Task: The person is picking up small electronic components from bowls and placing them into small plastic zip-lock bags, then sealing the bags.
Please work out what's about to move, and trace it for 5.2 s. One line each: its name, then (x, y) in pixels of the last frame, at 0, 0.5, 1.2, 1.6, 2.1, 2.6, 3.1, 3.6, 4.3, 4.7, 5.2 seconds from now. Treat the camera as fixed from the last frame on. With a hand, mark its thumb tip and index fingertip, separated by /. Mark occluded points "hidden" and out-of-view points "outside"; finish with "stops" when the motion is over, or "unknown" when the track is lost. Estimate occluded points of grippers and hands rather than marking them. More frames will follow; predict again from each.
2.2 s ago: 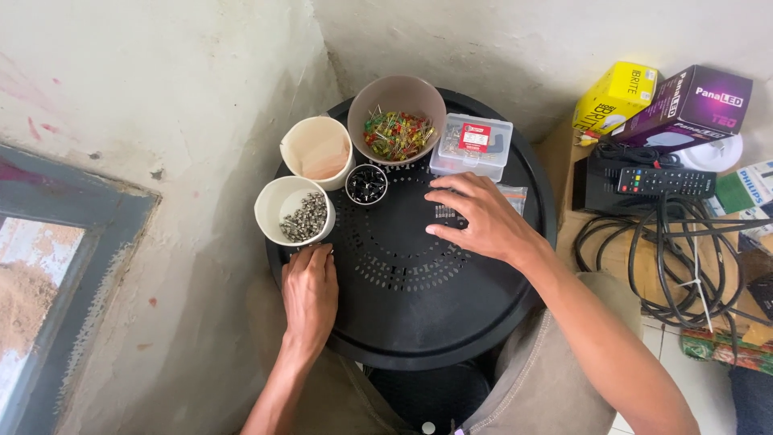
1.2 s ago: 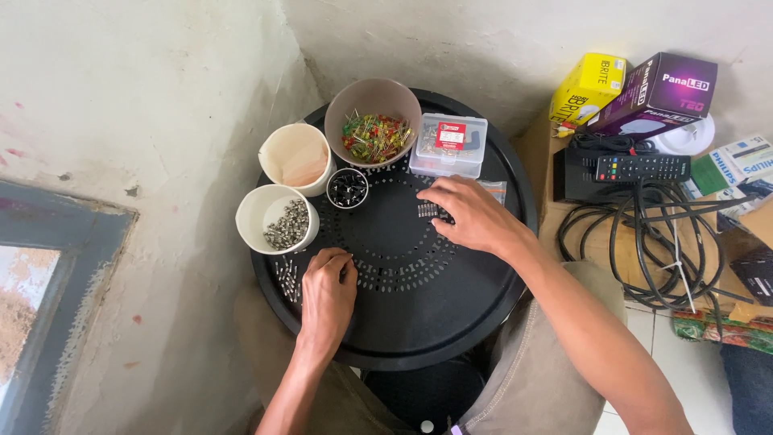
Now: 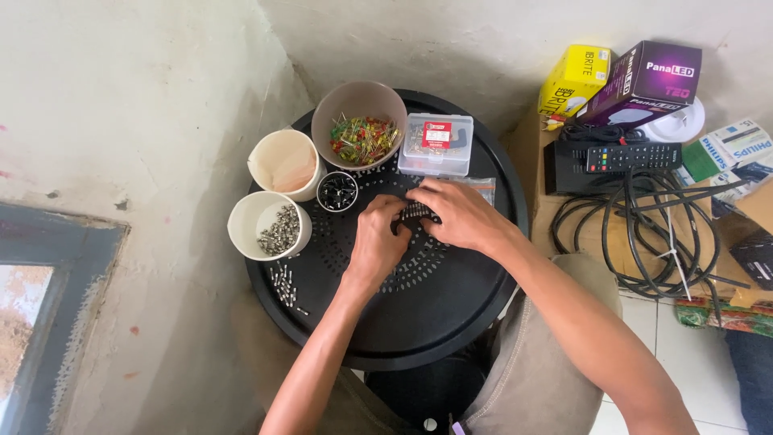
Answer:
left hand: (401, 224)/(405, 205) (404, 219)/(407, 203) (403, 222)/(407, 202) (401, 225)/(405, 204) (392, 234)/(393, 209) (298, 319)/(304, 299) (311, 305)/(312, 299) (356, 265)/(357, 262) (403, 222)/(400, 209) stops
right hand: (423, 221)/(412, 197) (423, 222)/(413, 198) (421, 221)/(412, 199) (415, 224)/(413, 202) (401, 223)/(410, 213) (402, 223)/(403, 208) (406, 223)/(407, 214) (405, 223)/(407, 212) (422, 232)/(419, 206) (424, 228)/(422, 212) (427, 224)/(426, 215)

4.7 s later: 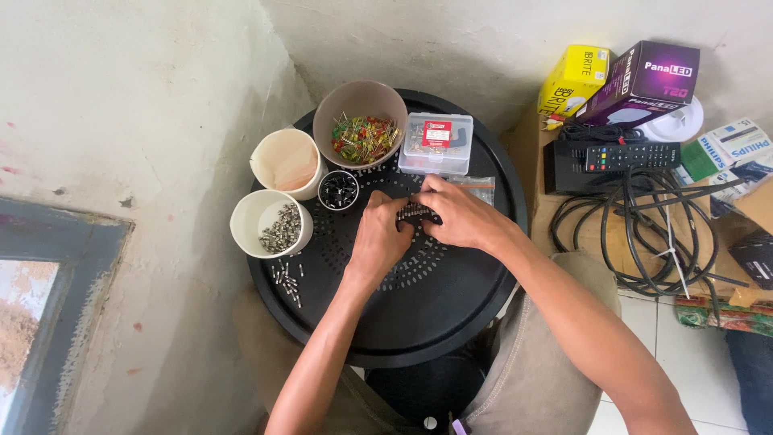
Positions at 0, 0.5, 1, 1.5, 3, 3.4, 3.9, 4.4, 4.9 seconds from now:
left hand: (404, 225)/(406, 202) (399, 224)/(405, 205) (398, 224)/(404, 201) (398, 226)/(403, 202) (391, 227)/(397, 204) (390, 227)/(396, 204) (387, 229)/(393, 210) (289, 152)/(278, 129) (281, 132)/(277, 131)
right hand: (424, 227)/(422, 211) (427, 222)/(426, 214) (427, 222)/(425, 213) (425, 222)/(421, 213) (438, 215)/(417, 198) (438, 216)/(418, 197) (448, 215)/(422, 199) (449, 208)/(425, 201) (439, 210)/(424, 204)

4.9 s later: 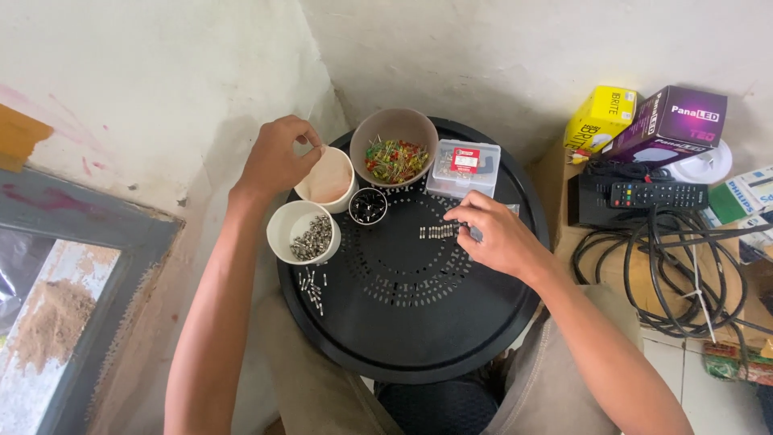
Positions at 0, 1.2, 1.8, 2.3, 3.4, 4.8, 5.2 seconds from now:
small clear zip-lock bag: (309, 155) (405, 262) (405, 263) (407, 260) (413, 254) (412, 272) (401, 302)
left hand: (321, 150)/(317, 148) (406, 282)/(396, 258) (416, 251)/(415, 255) (421, 252)/(428, 261) (406, 249)/(418, 254) (412, 256)/(416, 247) (434, 300)/(439, 289)
right hand: (463, 231)/(449, 224) (423, 249)/(421, 235) (416, 255)/(415, 251) (421, 253)/(420, 259) (439, 253)/(416, 215) (429, 267)/(403, 228) (424, 288)/(385, 265)

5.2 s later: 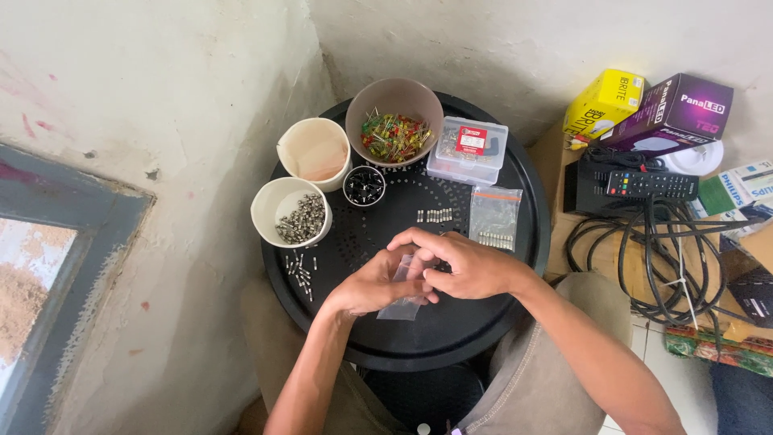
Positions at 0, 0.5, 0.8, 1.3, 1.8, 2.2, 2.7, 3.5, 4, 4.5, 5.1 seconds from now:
small clear zip-lock bag: (403, 290) (388, 256) (379, 251) (378, 252) (377, 251) (374, 249) (382, 252) (377, 251) (388, 258) stops
small glass fuse with metal caps: hidden hidden hidden hidden hidden (418, 214) (420, 210) (402, 217) (396, 230) (401, 232) (397, 241)
left hand: (439, 289)/(442, 277) (397, 246)/(411, 239) (391, 242)/(399, 233) (391, 243)/(397, 234) (392, 242)/(398, 233) (389, 240)/(394, 225) (393, 244)/(386, 214) (390, 242)/(385, 221) (403, 251)/(407, 245) (400, 249)/(406, 249) (403, 242)/(408, 249)
right hand: (428, 276)/(387, 251) (437, 217)/(425, 199) (413, 230)/(409, 210) (417, 224)/(406, 200) (421, 225)/(408, 197) (420, 222)/(407, 198) (421, 218)/(409, 202) (404, 218)/(399, 210) (399, 226)/(392, 221) (407, 226)/(400, 226) (403, 236)/(395, 236)

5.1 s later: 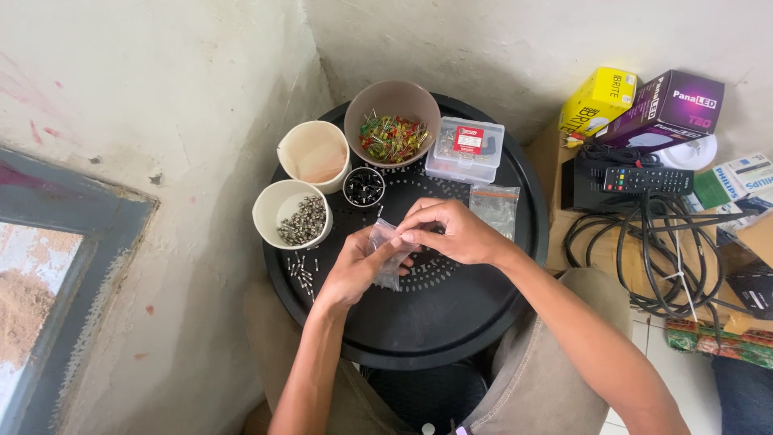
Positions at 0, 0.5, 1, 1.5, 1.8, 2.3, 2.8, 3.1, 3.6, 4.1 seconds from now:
small clear zip-lock bag: (389, 254) (405, 245) (403, 238) (405, 236) (409, 223) (409, 213) (402, 215) (398, 219) (398, 247) (399, 246)
small glass fuse with metal caps: (397, 239) (409, 227) (408, 225) (418, 230) (424, 233) (415, 231) (410, 240) (406, 245) (401, 254) hidden
left hand: (403, 239)/(409, 247) (412, 253)/(413, 240) (407, 237)/(412, 234) (413, 249)/(408, 249) (411, 247)/(405, 239) (406, 244)/(408, 241) (403, 245)/(403, 245) (407, 245)/(405, 241) (402, 269)/(428, 246) (398, 280)/(424, 240)
right hand: (403, 234)/(396, 234) (415, 220)/(406, 216) (416, 218)/(409, 215) (414, 229)/(416, 226) (428, 212)/(428, 211) (432, 205)/(433, 205) (424, 209)/(425, 209) (420, 211)/(418, 210) (404, 231)/(401, 225) (405, 229)/(401, 225)

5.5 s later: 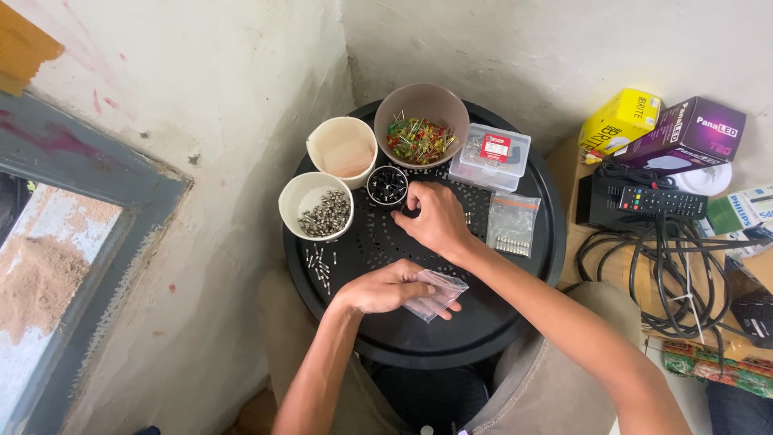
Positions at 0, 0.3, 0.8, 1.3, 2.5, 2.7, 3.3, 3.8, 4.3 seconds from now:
small clear zip-lock bag: (435, 295) (433, 292) (425, 266) (422, 252) (414, 250) (419, 251) (424, 236) (426, 236) (426, 228)
small glass fuse with metal caps: (396, 213) (404, 209) (429, 208) (441, 221) (423, 239) (425, 238) (436, 232) (442, 244) hidden
left hand: (433, 291)/(461, 296) (433, 288)/(461, 291) (424, 257)/(451, 255) (429, 241)/(448, 255) (426, 240)/(440, 253) (430, 237)/(444, 252) (441, 262)/(435, 246) (440, 260)/(436, 247) (435, 253)/(435, 249)
right hand: (393, 217)/(415, 211) (400, 213)/(416, 211) (435, 214)/(425, 198) (441, 223)/(436, 215) (431, 239)/(421, 238) (432, 238)/(423, 233) (437, 222)/(431, 216) (440, 223)/(435, 216) (446, 218)/(438, 209)

